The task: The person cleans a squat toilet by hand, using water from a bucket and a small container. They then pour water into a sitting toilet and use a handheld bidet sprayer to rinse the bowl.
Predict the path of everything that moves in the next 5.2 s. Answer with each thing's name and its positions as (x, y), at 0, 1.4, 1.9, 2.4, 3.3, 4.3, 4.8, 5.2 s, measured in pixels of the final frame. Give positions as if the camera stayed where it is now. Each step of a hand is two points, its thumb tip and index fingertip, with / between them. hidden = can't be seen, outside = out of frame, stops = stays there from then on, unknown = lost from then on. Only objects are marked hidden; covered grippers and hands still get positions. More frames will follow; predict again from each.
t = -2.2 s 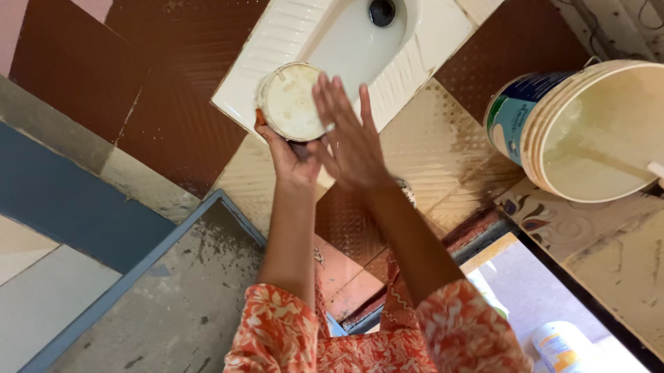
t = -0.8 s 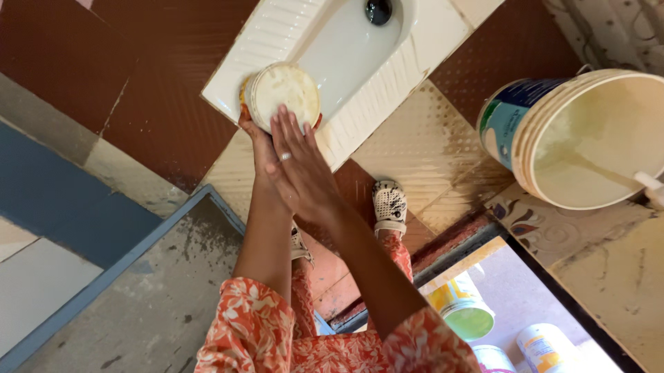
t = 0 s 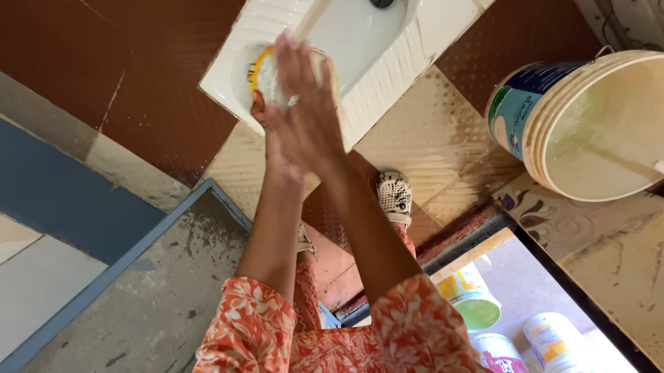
small white plastic container with printed label: (290, 83) (554, 136) (577, 141) (589, 170) (380, 199) (339, 172) (192, 181) (193, 169)
left hand: (268, 108)/(284, 71) (341, 133)/(291, 70) (306, 139)/(303, 110) (286, 150)/(294, 132) (285, 141)/(288, 112) (291, 203)/(319, 151) (242, 207)/(247, 167) (202, 181)/(177, 141)
right hand: (273, 103)/(284, 43) (511, 173)/(527, 174) (528, 118)/(551, 97) (575, 223)/(613, 212) (381, 239)/(396, 224) (340, 205)/(356, 190) (271, 133)/(255, 137) (252, 81)/(261, 108)

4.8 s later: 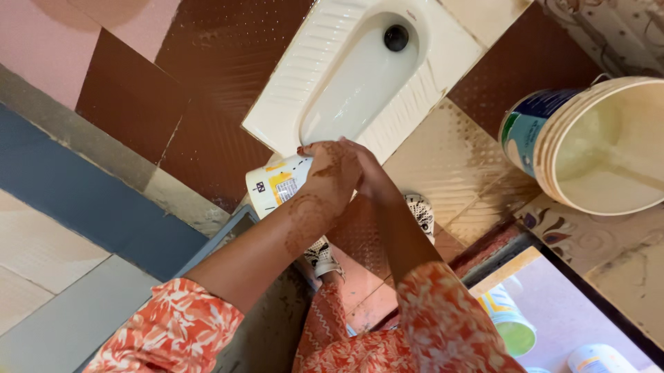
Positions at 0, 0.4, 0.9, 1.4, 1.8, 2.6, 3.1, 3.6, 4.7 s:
small white plastic container with printed label: (284, 185) (294, 171) (306, 116) (312, 116) (331, 117) (587, 159) (614, 154) (474, 216) (350, 256)
left hand: (327, 204)/(329, 171) (302, 179)/(280, 150) (263, 117)/(283, 135) (261, 113)/(287, 136) (310, 127)/(307, 106) (404, 163)/(428, 133) (385, 180)/(390, 150) (370, 191)/(364, 178) (342, 219)/(341, 203)
right hand: (345, 144)/(331, 148) (338, 101)/(344, 121) (260, 120)/(278, 141) (305, 153)/(299, 145) (418, 155)/(401, 118) (571, 160)/(586, 154) (593, 174)/(618, 167) (472, 237)/(486, 219) (346, 280)/(362, 262)

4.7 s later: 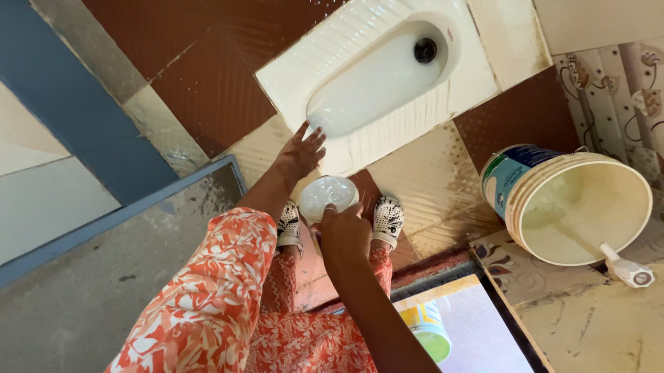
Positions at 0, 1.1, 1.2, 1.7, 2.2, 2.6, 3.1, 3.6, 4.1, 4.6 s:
small white plastic container with printed label: (328, 204) (348, 193) (352, 201) (353, 227) (357, 200) (309, 247) (309, 226) (281, 246) (277, 191) (268, 176)
left hand: (316, 166)/(320, 151) (311, 207)/(331, 166) (310, 208)/(332, 168) (332, 181)/(332, 173) (337, 145)/(334, 147) (276, 202)/(277, 201) (264, 169)/(267, 158) (269, 176)/(272, 163) (247, 186)/(268, 126) (251, 213)/(285, 153)
right hand: (317, 226)/(338, 213) (342, 213)/(364, 204) (346, 220)/(366, 210) (344, 233)/(361, 223) (351, 233)/(368, 222) (290, 250)/(299, 238) (306, 246)/(317, 233) (265, 237)/(278, 231) (268, 228)/(294, 220) (340, 178)/(342, 159)

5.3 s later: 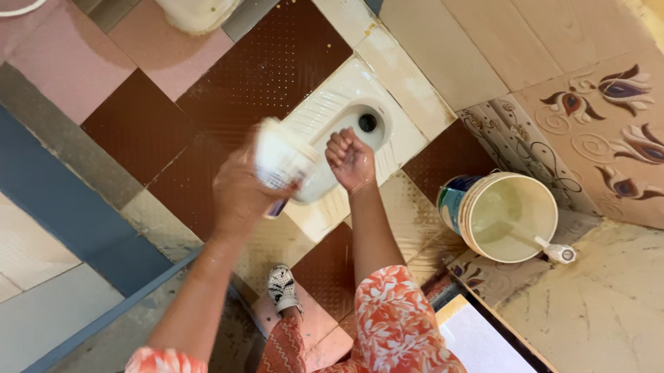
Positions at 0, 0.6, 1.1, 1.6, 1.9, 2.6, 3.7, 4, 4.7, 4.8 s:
small white plastic container with printed label: (282, 164) (295, 158) (289, 142) (302, 130) (300, 127) (274, 111) (353, 50) (377, 50) (358, 120) (358, 150)
left hand: (298, 190)/(263, 137) (283, 151)/(295, 165) (319, 176)/(267, 129) (334, 176)/(263, 125) (331, 177)/(252, 120) (187, 210)/(224, 165) (185, 195)/(228, 147) (182, 191)/(224, 143) (217, 187)/(253, 161) (264, 186)/(283, 168)
right hand: (339, 130)/(335, 142) (284, 196)/(285, 193) (294, 145)/(290, 107) (297, 189)/(320, 143) (300, 183)/(331, 161) (348, 106)/(318, 117) (362, 71)/(326, 97) (381, 70)/(337, 87) (405, 135)/(364, 134) (418, 163)/(382, 161)

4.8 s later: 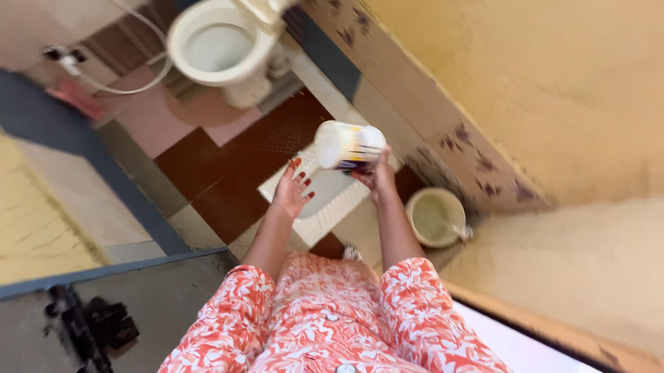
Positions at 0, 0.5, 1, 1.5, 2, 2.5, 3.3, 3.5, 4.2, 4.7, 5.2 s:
small white plastic container with printed label: (350, 147) (436, 209) (458, 214) (420, 211) stops
left hand: (290, 163)/(300, 159) (346, 195)/(350, 195) (360, 205)/(368, 205) (352, 211)/(360, 210) (357, 196)/(355, 194) (318, 192)/(318, 181) (303, 197)/(305, 185) (312, 219)/(319, 206) (350, 295)/(358, 282) (354, 254)/(356, 249) (401, 241)/(401, 233)
right hand: (388, 149)/(366, 156) (434, 208)/(436, 222) (454, 215)/(456, 225) (449, 210)/(452, 213) (433, 200)/(434, 196) (361, 203)/(358, 193) (387, 242)/(395, 233) (376, 270)/(385, 254) (371, 337)/(383, 328) (368, 310)/(368, 306) (390, 285)/(399, 283)

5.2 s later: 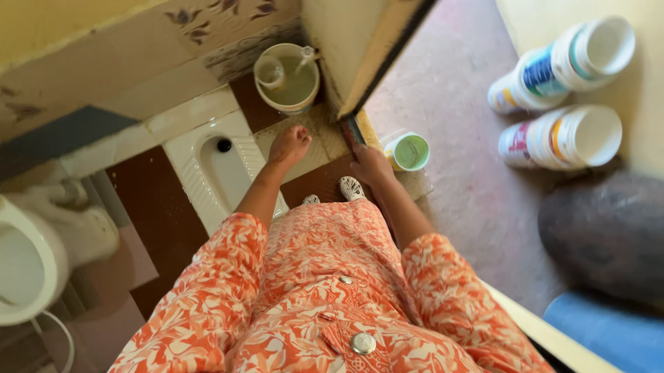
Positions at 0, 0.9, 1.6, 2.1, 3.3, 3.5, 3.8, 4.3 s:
small bucket with green interior and white handle: (408, 151) (408, 151) (408, 151) (408, 151) (408, 151) (408, 151) (408, 151) (396, 122)
white plastic tap knob: (308, 52) (361, 69) (366, 75) (362, 63) hidden hidden hidden hidden
left hand: (308, 138)/(302, 133) (325, 133)/(322, 117) (339, 145)/(330, 130) (341, 144)/(332, 126) (359, 153)/(353, 141) (361, 148)/(352, 139) (358, 139)/(346, 130) (357, 139)/(347, 130)
right hand: (354, 166)/(357, 153) (371, 84)/(360, 76) (364, 84)/(373, 78) (368, 133)/(373, 110) (378, 177)/(384, 181) (388, 166)/(381, 175) (390, 157)/(375, 167) (390, 152)/(393, 157)

